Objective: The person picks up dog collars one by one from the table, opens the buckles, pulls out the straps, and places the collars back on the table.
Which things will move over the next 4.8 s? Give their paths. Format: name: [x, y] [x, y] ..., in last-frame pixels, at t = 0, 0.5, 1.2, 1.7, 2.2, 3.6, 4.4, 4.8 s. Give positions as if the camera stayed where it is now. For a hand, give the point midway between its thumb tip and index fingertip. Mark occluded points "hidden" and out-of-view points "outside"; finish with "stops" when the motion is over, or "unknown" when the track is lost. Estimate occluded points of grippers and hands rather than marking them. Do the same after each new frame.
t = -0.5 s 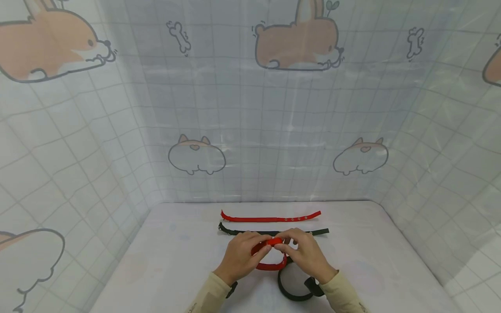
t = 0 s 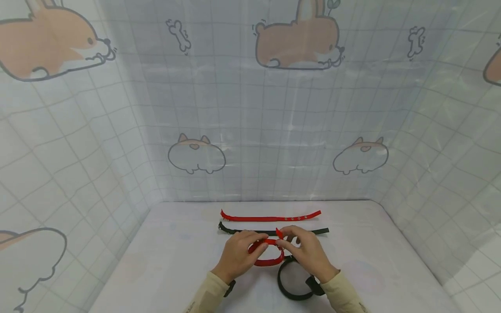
red dog collar: [266, 263] [265, 260] [265, 258] [265, 260] [271, 258] [273, 272] stops

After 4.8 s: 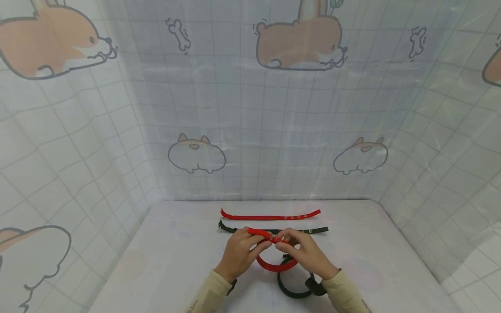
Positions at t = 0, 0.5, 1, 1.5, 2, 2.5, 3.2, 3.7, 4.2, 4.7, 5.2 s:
red dog collar: [276, 269] [276, 270] [277, 273] [277, 271] [277, 274] [275, 273] [275, 276] [273, 279] [275, 274] [278, 272] [276, 270]

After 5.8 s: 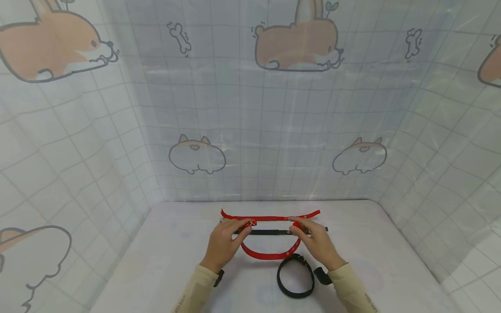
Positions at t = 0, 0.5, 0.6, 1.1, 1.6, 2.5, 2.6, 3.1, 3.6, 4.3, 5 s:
red dog collar: [270, 256] [272, 242] [273, 243] [272, 243] [270, 242] [273, 245] stops
black dog collar: [296, 295] [296, 295] [296, 295] [296, 295] [296, 295] [296, 295] [296, 295] [296, 295] [296, 295] [297, 291] [290, 272]
left hand: [244, 227] [238, 222] [237, 222] [237, 223] [230, 227] [213, 238] [213, 238] [214, 236] [215, 228] [235, 235] [256, 239]
right hand: [283, 227] [299, 216] [302, 217] [308, 223] [313, 230] [320, 245] [320, 244] [315, 238] [296, 244] [290, 256] [281, 243]

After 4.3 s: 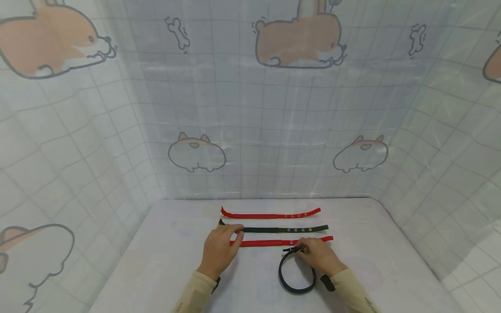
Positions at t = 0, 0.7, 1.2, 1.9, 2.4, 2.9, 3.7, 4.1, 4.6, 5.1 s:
black dog collar: [297, 290] [289, 270] [277, 260] [271, 262] [266, 261] [268, 263] [267, 259] [265, 260] [266, 258] [269, 255]
left hand: [235, 233] [256, 238] [269, 242] [266, 243] [265, 244] [265, 244] [262, 243] [262, 243] [264, 243] [268, 244]
right hand: [290, 255] [281, 242] [271, 242] [268, 244] [266, 245] [268, 245] [269, 241] stops

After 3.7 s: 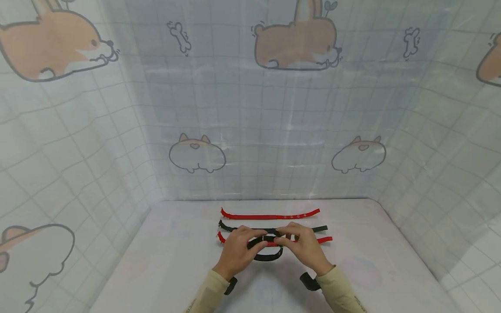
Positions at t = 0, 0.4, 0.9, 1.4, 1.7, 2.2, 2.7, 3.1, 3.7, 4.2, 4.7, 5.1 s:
black dog collar: [265, 257] [263, 259] [265, 256] [268, 253] [267, 253] [269, 252] [271, 253] [270, 253] [270, 254] [270, 258] [276, 270] [276, 277]
left hand: [261, 241] [261, 242] [263, 242] [266, 243] [266, 243] [267, 245] [269, 247] [268, 247] [268, 250] [265, 245] [269, 252] [266, 247]

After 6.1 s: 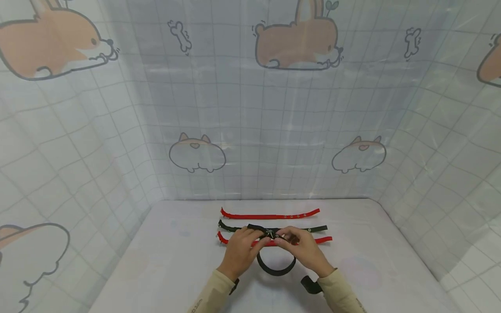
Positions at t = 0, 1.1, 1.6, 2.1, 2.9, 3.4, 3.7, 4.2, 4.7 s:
black dog collar: [276, 272] [275, 275] [275, 277] [276, 275] [273, 280] [273, 278] [271, 275] [271, 267] [272, 254]
left hand: [262, 241] [262, 244] [261, 242] [262, 242] [260, 239] [260, 238] [260, 238] [253, 231] [246, 233]
right hand: [270, 241] [269, 242] [270, 241] [270, 241] [268, 240] [268, 239] [268, 239] [279, 230] [293, 229]

